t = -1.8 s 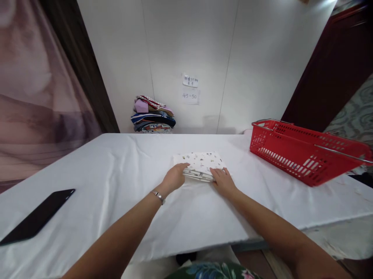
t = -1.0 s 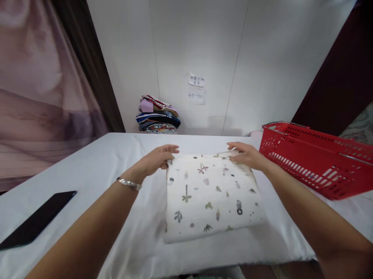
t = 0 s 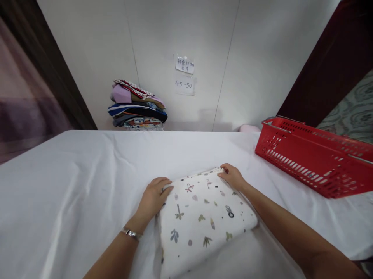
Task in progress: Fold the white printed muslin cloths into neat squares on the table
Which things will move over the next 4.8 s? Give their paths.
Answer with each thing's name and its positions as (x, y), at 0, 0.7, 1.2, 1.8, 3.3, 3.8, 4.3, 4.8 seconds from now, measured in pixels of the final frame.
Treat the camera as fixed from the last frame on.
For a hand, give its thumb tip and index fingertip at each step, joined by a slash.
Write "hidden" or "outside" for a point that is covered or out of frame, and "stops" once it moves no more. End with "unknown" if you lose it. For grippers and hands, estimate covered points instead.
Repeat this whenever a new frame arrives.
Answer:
left hand: (171, 186)/(172, 183) (168, 184)/(168, 186) (169, 188)/(171, 189) (174, 184)/(170, 192) (173, 185)/(174, 186) (173, 184)/(175, 186) (174, 183)/(176, 181) (174, 187)/(176, 187)
right hand: (220, 174)/(220, 169) (218, 169)/(220, 168) (216, 172)/(212, 171) (216, 174)/(211, 175) (215, 175)/(212, 174) (216, 174)/(213, 175) (214, 171)/(213, 172) (215, 174)/(213, 176)

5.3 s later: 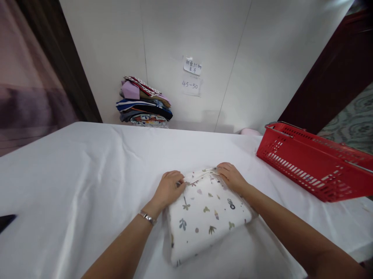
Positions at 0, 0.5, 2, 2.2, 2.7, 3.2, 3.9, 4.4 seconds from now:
white printed muslin cloth: (207, 211) (208, 211) (206, 209) (207, 209) (206, 208) (204, 189) (204, 187) (207, 179)
left hand: (183, 183)/(183, 187) (183, 181)/(184, 180) (181, 175)/(179, 182) (178, 176)/(177, 181) (177, 176)/(176, 176) (180, 185)/(177, 183) (179, 187)/(175, 181) (205, 213)/(198, 213)
right hand: (219, 174)/(216, 175) (216, 171)/(216, 175) (218, 169)/(218, 170) (218, 169)/(218, 167) (218, 171)/(220, 173) (203, 153)/(202, 145) (223, 180)/(229, 169) (219, 164)/(219, 155)

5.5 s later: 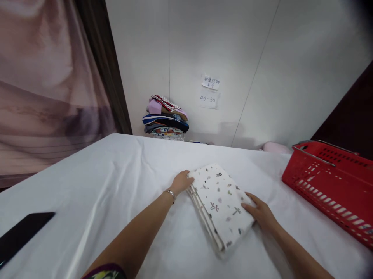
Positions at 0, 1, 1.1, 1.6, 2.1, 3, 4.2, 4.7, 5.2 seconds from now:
white printed muslin cloth: (220, 203) (210, 192) stops
left hand: (192, 179)/(189, 173) (185, 207)/(190, 203) (188, 207)/(193, 204) (196, 205)/(198, 203) (226, 206)/(229, 206) (249, 214)/(249, 219) (243, 216)/(244, 216) (245, 213)/(245, 215) (243, 211)/(245, 212)
right hand: (244, 202)/(245, 192) (242, 217)/(237, 212) (239, 216)/(234, 211) (246, 213)/(241, 208) (249, 210)/(243, 208) (254, 211)/(246, 205) (252, 215)/(246, 205) (253, 217)/(247, 206) (249, 219)/(245, 203)

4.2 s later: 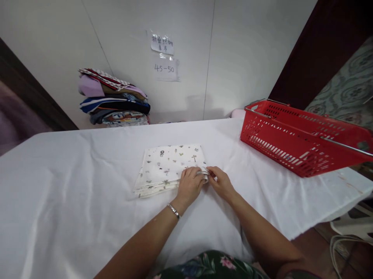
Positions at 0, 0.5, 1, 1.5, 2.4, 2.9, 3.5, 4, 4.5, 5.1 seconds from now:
left hand: (203, 179)/(205, 178) (205, 176)/(205, 178) (203, 175)/(205, 175) (203, 175)/(205, 174) (201, 177)/(203, 177) (201, 177)/(204, 179) (205, 176)/(205, 179) (201, 179)/(205, 177) (178, 180)/(185, 178) (188, 182)/(189, 178)

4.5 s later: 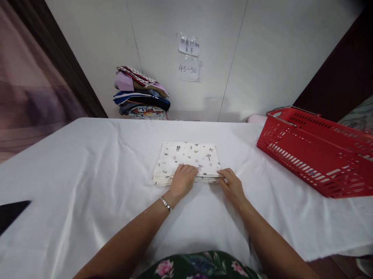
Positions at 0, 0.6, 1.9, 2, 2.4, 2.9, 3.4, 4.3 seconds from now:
left hand: (191, 174)/(198, 173) (201, 178)/(202, 174) (206, 175)/(207, 176) (205, 176)/(207, 177) (202, 178)/(203, 183) (198, 178)/(202, 178) (194, 176)/(199, 173) (193, 179)/(195, 179)
right hand: (222, 179)/(216, 173) (218, 178)/(212, 174) (219, 179)/(213, 172) (219, 179)/(213, 172) (219, 179)/(212, 173) (219, 178)/(213, 174) (215, 177)/(210, 175) (215, 178)/(210, 176)

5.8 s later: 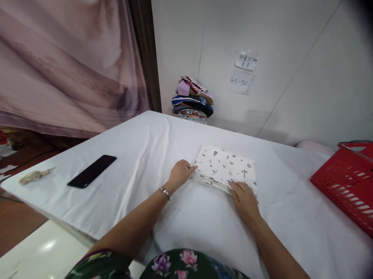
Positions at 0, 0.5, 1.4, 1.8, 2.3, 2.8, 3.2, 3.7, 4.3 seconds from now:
left hand: (195, 166)/(190, 171) (195, 167)/(191, 170) (196, 169)/(191, 174) (195, 170)/(198, 165) (205, 181)/(212, 178) (212, 180)/(216, 180) (223, 184)/(223, 186) (223, 187)/(223, 191) (218, 184)/(222, 184)

